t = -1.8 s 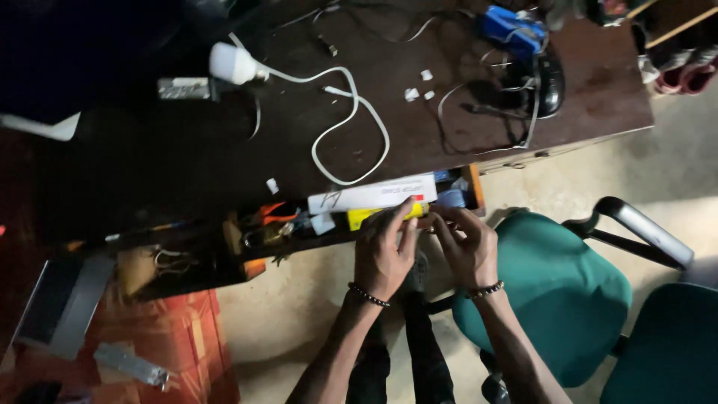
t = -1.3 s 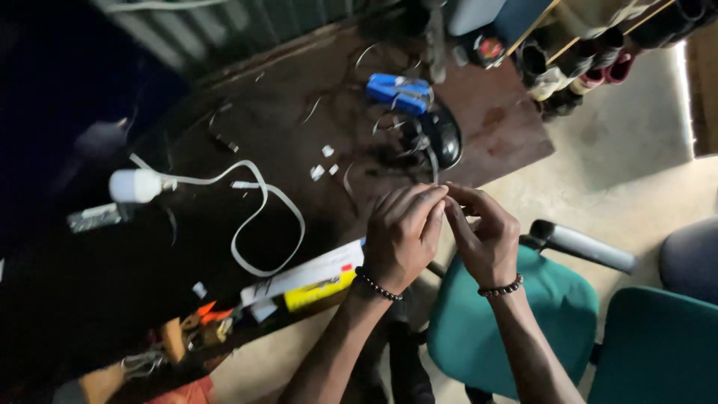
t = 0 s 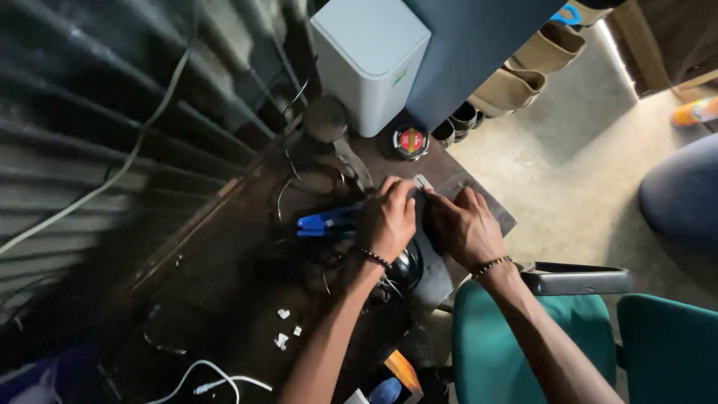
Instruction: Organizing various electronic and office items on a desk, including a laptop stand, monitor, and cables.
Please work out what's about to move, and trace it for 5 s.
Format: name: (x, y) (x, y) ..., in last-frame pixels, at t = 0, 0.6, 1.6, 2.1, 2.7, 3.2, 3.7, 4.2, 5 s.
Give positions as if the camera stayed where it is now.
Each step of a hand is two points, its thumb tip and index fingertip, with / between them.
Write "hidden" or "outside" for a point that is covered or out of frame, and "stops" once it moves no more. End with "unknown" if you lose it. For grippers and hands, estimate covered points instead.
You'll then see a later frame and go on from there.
small silver metal clipper: (423, 183) (482, 163) (476, 284) outside outside outside outside outside hidden
left hand: (410, 197)/(411, 181) (445, 187)/(444, 174) (444, 251)/(444, 235) (353, 389)/(352, 373) outside outside outside outside (377, 401)/(366, 375)
right hand: (437, 217)/(427, 190) (469, 175)/(479, 170) (462, 267)/(462, 224) (382, 394)/(375, 370) outside outside outside outside (405, 334)/(402, 317)

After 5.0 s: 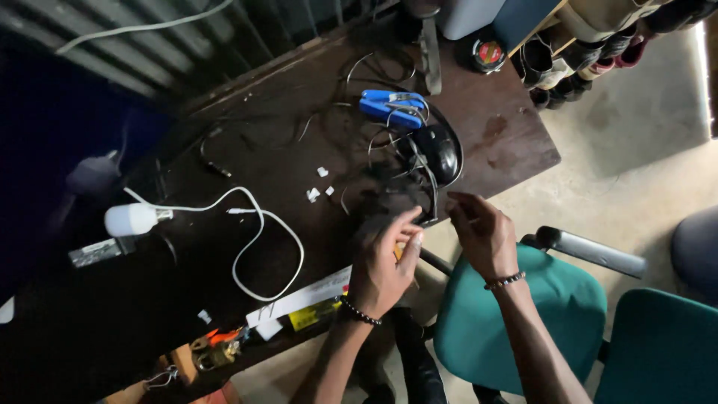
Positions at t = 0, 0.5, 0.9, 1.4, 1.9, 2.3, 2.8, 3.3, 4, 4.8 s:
black wired mouse: (442, 154) (433, 141) (529, 82) outside hidden hidden hidden hidden hidden hidden
black power cord with plug: hidden hidden hidden hidden (412, 110) (416, 153) (424, 227) (436, 333) (436, 333) hidden
left hand: (420, 235)/(417, 209) (418, 186)/(416, 166) (412, 137)/(384, 98) (433, 111)/(432, 90) (420, 130)/(403, 127) (541, 92)/(530, 14) outside unknown
right hand: (453, 209)/(454, 196) (421, 159)/(448, 113) (534, 89)/(528, 38) outside unknown

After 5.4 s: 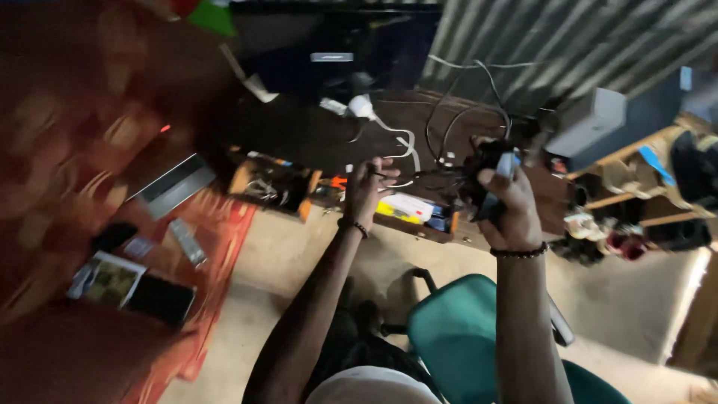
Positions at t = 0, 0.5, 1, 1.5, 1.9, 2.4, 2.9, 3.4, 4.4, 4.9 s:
black wired mouse: (494, 177) (315, 230) (193, 260) (201, 260) (190, 263) (184, 239) (183, 246) (185, 282) stops
left hand: (379, 161)/(390, 164) (221, 232)/(241, 219) (102, 291)/(114, 282) (103, 309)/(115, 294) (170, 293)/(167, 294) (154, 264)/(139, 260) (153, 268)/(146, 263) (100, 293)/(99, 281) outside outside/(392, 395)
right hand: (486, 176)/(481, 145) (259, 263)/(263, 226) (92, 316)/(97, 287) (126, 297)/(124, 276) (127, 284)/(130, 277) (144, 254)/(145, 251) (149, 256)/(145, 240) (114, 291)/(113, 277) outside outside/(406, 385)

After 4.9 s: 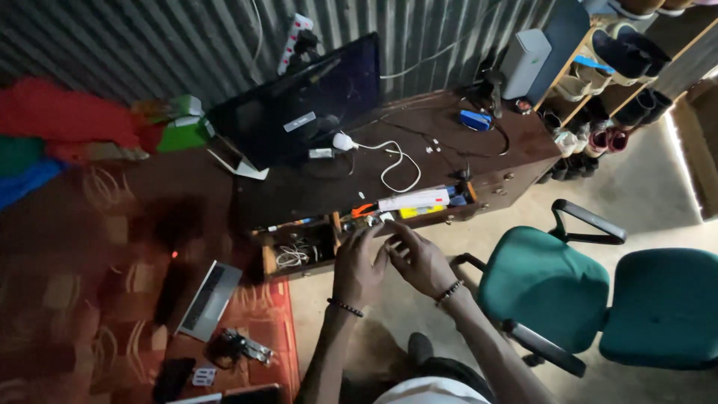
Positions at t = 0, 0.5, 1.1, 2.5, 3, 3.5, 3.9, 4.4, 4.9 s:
blue stapler: (475, 120) (475, 120) (475, 120) (461, 92) (464, 75) (467, 77) (450, 92) (432, 64) (448, 66)
left hand: (386, 244)/(380, 222) (443, 175)/(436, 162) (482, 114)/(483, 102) (467, 92)/(457, 85) (459, 78)/(441, 80) (460, 72)/(457, 75) (439, 98)/(437, 87) (425, 71)/(423, 62) (439, 73)/(437, 63)
right hand: (389, 253)/(389, 221) (458, 187)/(459, 161) (478, 137)/(482, 113) (471, 93)/(471, 91) (481, 74)/(481, 69) (494, 74)/(486, 77) (470, 82)/(467, 78) (451, 77)/(448, 68) (460, 81)/(460, 73)

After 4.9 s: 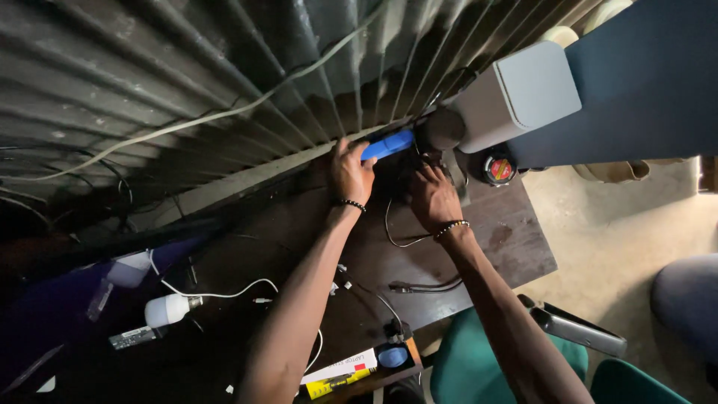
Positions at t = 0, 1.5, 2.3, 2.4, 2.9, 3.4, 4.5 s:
thin black USB cable: (390, 224) (430, 300) (492, 246) (477, 244) (496, 280) (488, 260) (453, 229)
thick black cable: (443, 287) (443, 287) (443, 287) (443, 287) (443, 287) (443, 287) (432, 253)
left hand: (372, 159)/(365, 143) (398, 257)/(396, 234) (495, 257)/(499, 253) (487, 264)/(491, 261) (413, 230)/(418, 233) (450, 208)/(441, 212) (399, 294)/(395, 289)
right hand: (410, 193)/(409, 172) (469, 259)/(473, 237) (477, 306)/(507, 278) (482, 297)/(511, 273) (546, 277)/(548, 268) (524, 286)/(522, 262) (430, 298)/(443, 283)

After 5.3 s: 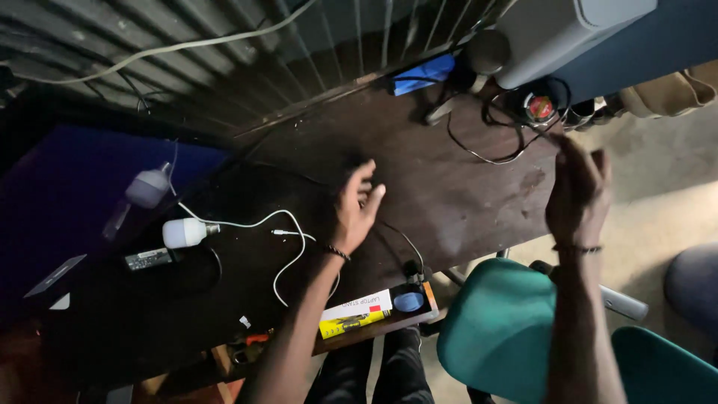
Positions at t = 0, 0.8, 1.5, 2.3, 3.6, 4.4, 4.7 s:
thick black cable: (527, 126) (510, 115) stops
white paper scrap: (373, 217) (373, 217) (358, 220) hidden hidden hidden hidden
left hand: (384, 190)/(373, 165) (356, 216)/(351, 213) (356, 246)/(338, 219) (341, 219)/(345, 210) (243, 320)/(250, 308) (221, 350)/(235, 335) (246, 314)/(246, 310)
right hand: (564, 162)/(562, 142) (486, 188)/(487, 178) (365, 234)/(363, 229) (351, 220)/(342, 215) (251, 363)/(242, 345) (243, 366)/(234, 360) (280, 324)/(278, 313)

